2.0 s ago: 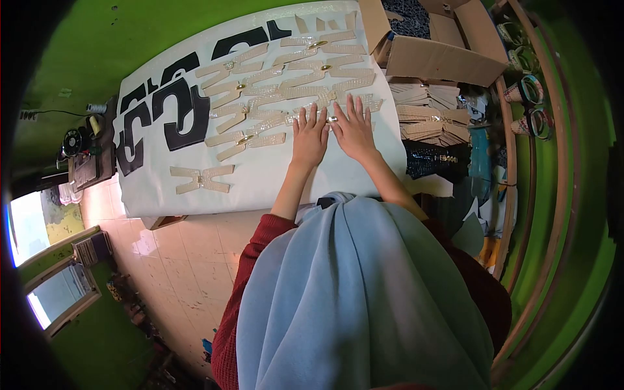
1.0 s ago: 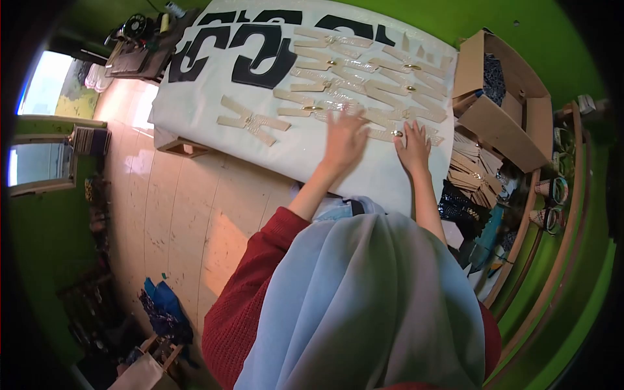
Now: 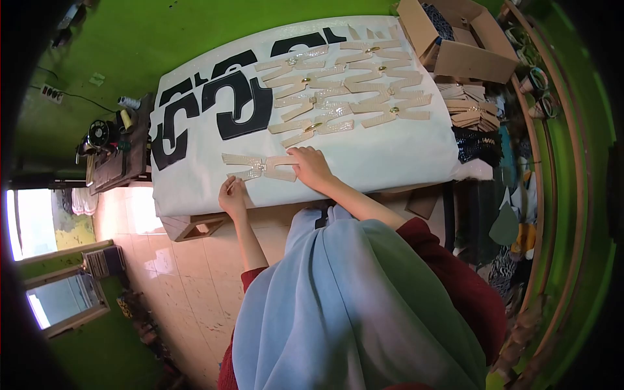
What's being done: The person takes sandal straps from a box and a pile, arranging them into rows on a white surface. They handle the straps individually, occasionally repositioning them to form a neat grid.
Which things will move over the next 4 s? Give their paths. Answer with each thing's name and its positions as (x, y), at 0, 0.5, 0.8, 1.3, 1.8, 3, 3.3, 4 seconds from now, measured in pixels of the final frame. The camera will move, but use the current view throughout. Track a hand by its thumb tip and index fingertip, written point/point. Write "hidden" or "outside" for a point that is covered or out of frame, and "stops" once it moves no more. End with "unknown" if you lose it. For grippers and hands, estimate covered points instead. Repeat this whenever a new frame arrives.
beige sandal strap with round buckle: (259, 167) (270, 167) (314, 154) (378, 138) (398, 96) (392, 98) stops
left hand: (239, 178)/(232, 177) (240, 182)/(230, 170) (284, 178)/(278, 152) (347, 155)/(344, 135) (379, 111)/(375, 102) (384, 102)/(377, 86) (382, 101)/(375, 85) (392, 94)/(386, 82)
right hand: (294, 166)/(291, 154) (308, 153)/(304, 152) (342, 149)/(348, 131) (399, 141)/(409, 124) (419, 97)/(434, 81) (398, 94)/(399, 78) (396, 94)/(395, 78) (470, 87)/(467, 80)

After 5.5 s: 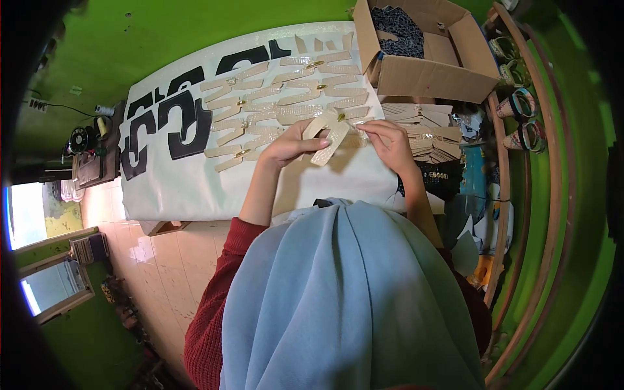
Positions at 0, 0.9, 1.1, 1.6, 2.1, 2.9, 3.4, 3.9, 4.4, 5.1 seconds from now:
beige sandal strap with gold ornament: (336, 127) (321, 97) stops
beige sandal strap with round buckle: hidden hidden hidden hidden hidden hidden hidden (419, 116) (416, 115) (308, 95)
left hand: (326, 141)/(332, 126) (294, 94)/(287, 100) (296, 94)/(279, 95) (295, 94)/(278, 81) (316, 103)/(313, 86) (313, 112)/(311, 95) (325, 121)/(325, 99) (366, 143)/(375, 124) (371, 124)/(373, 131) (301, 97)/(304, 98)
right hand: (370, 133)/(361, 118) (332, 90)/(335, 88) (331, 88)/(337, 86) (335, 90)/(338, 85) (324, 96)/(326, 78) (332, 103)/(334, 84) (378, 107)/(373, 104) (424, 115)/(418, 103) (436, 116)/(427, 106) (331, 112)/(322, 90)

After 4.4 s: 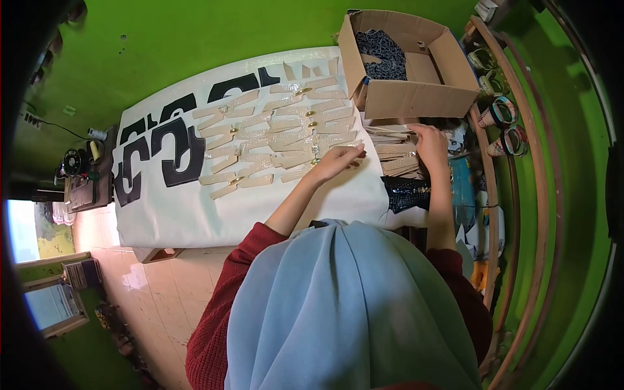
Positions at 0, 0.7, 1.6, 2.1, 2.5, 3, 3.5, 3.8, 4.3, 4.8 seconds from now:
beige sandal strap with round buckle: (402, 135) (299, 122) (306, 103) stops
left hand: (361, 147)/(362, 153) (293, 125)/(296, 125) (292, 117)/(271, 100) (305, 115)/(298, 101) (302, 119)/(299, 97) (361, 179)/(372, 152) (386, 173)/(397, 149) (386, 170)/(395, 146) (372, 162)/(378, 141) (373, 158)/(374, 136)
right hand: (420, 134)/(412, 125) (322, 137)/(313, 117) (332, 109)/(317, 97) (310, 111)/(314, 94) (315, 112)/(312, 96) (379, 175)/(379, 158) (402, 167)/(405, 153) (406, 162)/(405, 153) (406, 142)/(399, 126) (409, 143)/(410, 132)

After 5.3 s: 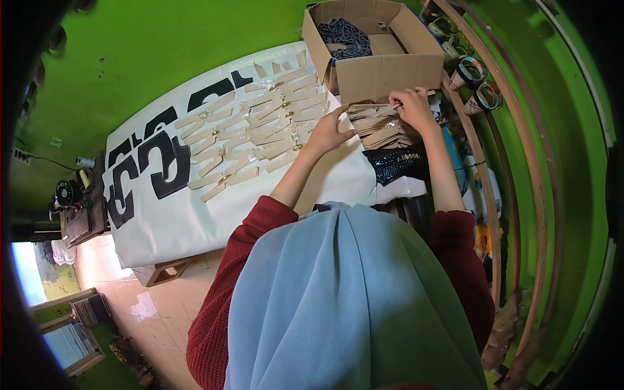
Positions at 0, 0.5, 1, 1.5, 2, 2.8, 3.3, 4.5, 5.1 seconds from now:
beige sandal strap with gold ornament: (380, 107) (295, 141) (221, 164) (216, 166) (223, 166) stops
beige sandal strap with round buckle: hidden hidden hidden hidden hidden (368, 110) (377, 107) (339, 111) (216, 141)
left hand: (357, 134)/(345, 107) (295, 158)/(289, 150) (207, 179)/(205, 178) (207, 174)/(195, 163) unknown
right hand: (399, 106)/(395, 102) (309, 142)/(303, 129) (233, 157)/(236, 148) (228, 160)/(223, 149) (222, 171)/(224, 150) (375, 110)/(372, 107) (382, 114)/(377, 100) (361, 100)/(361, 93) (235, 127)/(235, 120)

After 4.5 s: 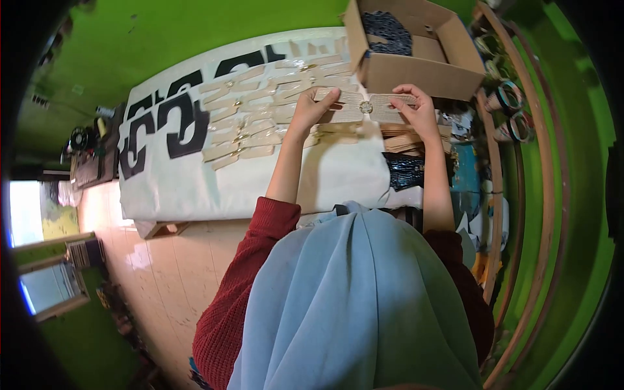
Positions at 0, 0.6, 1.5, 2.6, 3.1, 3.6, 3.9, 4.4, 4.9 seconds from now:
beige sandal strap with round buckle: (366, 107) (238, 112) stops
beige sandal strap with round buckle: hidden hidden hidden hidden (409, 112) (416, 112) (414, 109) (422, 103) (380, 111)
left hand: (340, 89)/(338, 100) (220, 118)/(209, 106) (240, 123)/(234, 108) (318, 108)/(320, 99) (401, 119)/(400, 117) (404, 112)/(406, 101) (401, 108)/(400, 102) (413, 104)/(409, 98) (359, 119)/(348, 85)
right hand: (391, 101)/(392, 94) (257, 102)/(260, 95) (243, 123)/(240, 107) (411, 113)/(411, 107) (415, 123)/(418, 110) (423, 116)/(427, 107) (422, 111)/(426, 106) (439, 106)/(439, 103) (397, 112)/(398, 104)

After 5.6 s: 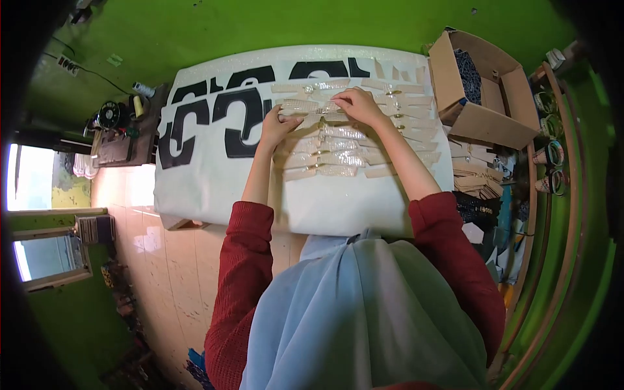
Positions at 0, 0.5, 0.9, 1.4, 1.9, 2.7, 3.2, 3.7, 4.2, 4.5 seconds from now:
beige glossy sandal straps: hidden hidden hidden hidden hidden (466, 149) (467, 149) (486, 155) (490, 161) (453, 173)
left hand: (302, 119)/(293, 107) (300, 110)/(290, 98) (315, 113)/(309, 96) (311, 118)/(308, 100) (399, 164)/(405, 143) (448, 178)/(458, 161) (447, 179)/(456, 161) (452, 176)/(456, 158) (474, 170)/(468, 157) (431, 184)/(426, 175)
right hand: (335, 101)/(333, 100) (329, 95)/(325, 89) (319, 109)/(318, 94) (326, 106)/(325, 88) (412, 161)/(411, 150) (476, 158)/(475, 141) (475, 166)/(473, 146) (499, 157)/(496, 156) (501, 175)/(503, 163) (466, 187)/(464, 169)

